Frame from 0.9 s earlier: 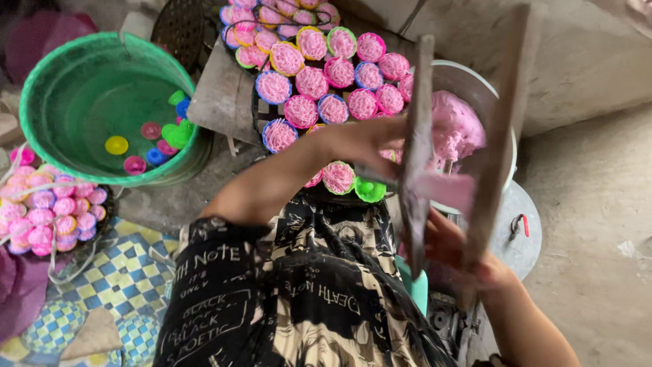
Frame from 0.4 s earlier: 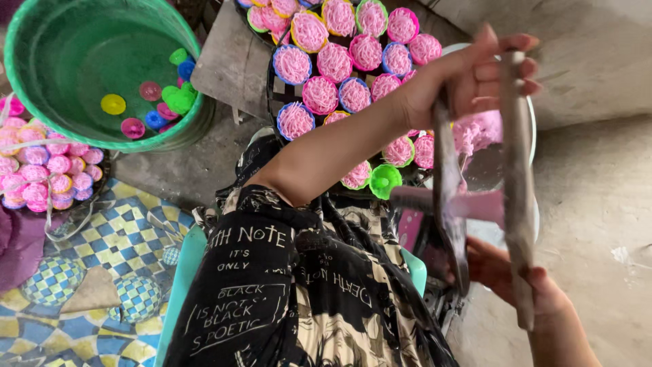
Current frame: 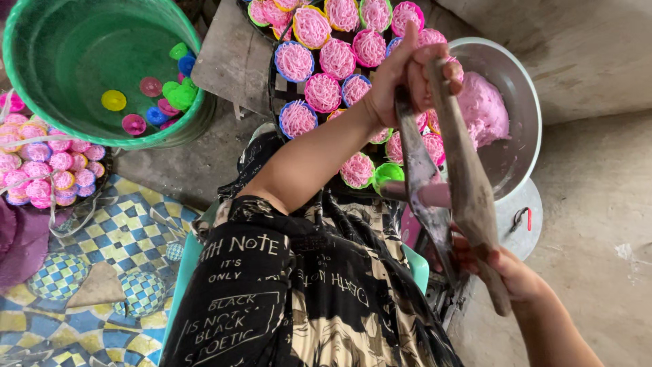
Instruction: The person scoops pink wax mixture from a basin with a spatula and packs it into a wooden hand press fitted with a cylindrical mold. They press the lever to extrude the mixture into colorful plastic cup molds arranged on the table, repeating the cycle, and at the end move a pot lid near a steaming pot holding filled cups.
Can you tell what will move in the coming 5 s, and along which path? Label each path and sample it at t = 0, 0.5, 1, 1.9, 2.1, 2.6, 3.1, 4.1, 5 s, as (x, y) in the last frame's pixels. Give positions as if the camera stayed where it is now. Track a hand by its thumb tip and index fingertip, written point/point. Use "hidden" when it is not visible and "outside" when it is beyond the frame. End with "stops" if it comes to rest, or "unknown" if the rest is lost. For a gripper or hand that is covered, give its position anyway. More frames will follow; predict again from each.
wooden hand press: (450, 189) (451, 187) (440, 183) (198, 55) (193, 57) (241, 39) (239, 25) hidden hidden
round black tray of filled cups: (354, 94) (354, 94) (354, 94) (354, 94) (354, 94) (354, 94) (380, 94) (407, 66) (319, 58)
teal plastic chair: (297, 291) (297, 291) (297, 291) (297, 291) (297, 291) (297, 291) (297, 291) (297, 291) (415, 271)
left hand: (402, 23)/(441, 54) (409, 21)/(438, 59) (399, 15)/(428, 57) (204, 86)/(190, 44) (192, 85)/(178, 70) (254, 67)/(236, 52) (244, 26)/(289, 33) (260, 4)/(285, 4) outside
right hand: (497, 255)/(455, 231) (488, 253)/(455, 232) (465, 250)/(454, 213) (502, 226)/(472, 183) (493, 218)/(474, 196) (453, 230)/(438, 218) (398, 152)/(382, 140) (385, 117)/(365, 109) (370, 262)/(379, 258)

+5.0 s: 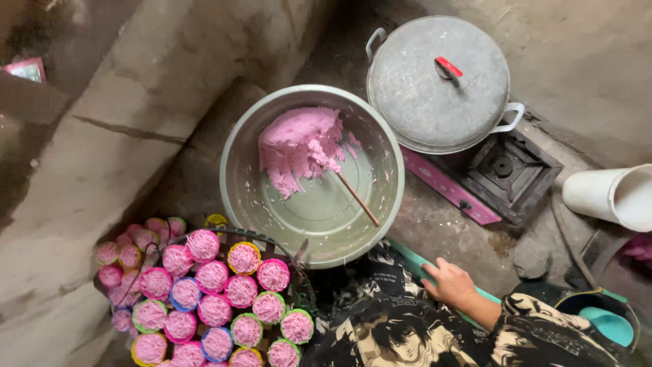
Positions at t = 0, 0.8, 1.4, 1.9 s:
metal pot lid with red handle: (439, 82) (439, 82) (444, 81) (512, 77)
basin of pink mixture: (312, 175) (312, 175) (301, 185) (288, 174)
teal plastic chair: (443, 282) hidden hidden outside
left hand: (115, 366)/(128, 342) (234, 180)/(223, 164) (379, 184)/(373, 178) (352, 180)/(348, 175)
right hand: (425, 282)/(425, 266) (449, 142)/(461, 125) (441, 50)/(443, 65) (554, 99)/(549, 103)

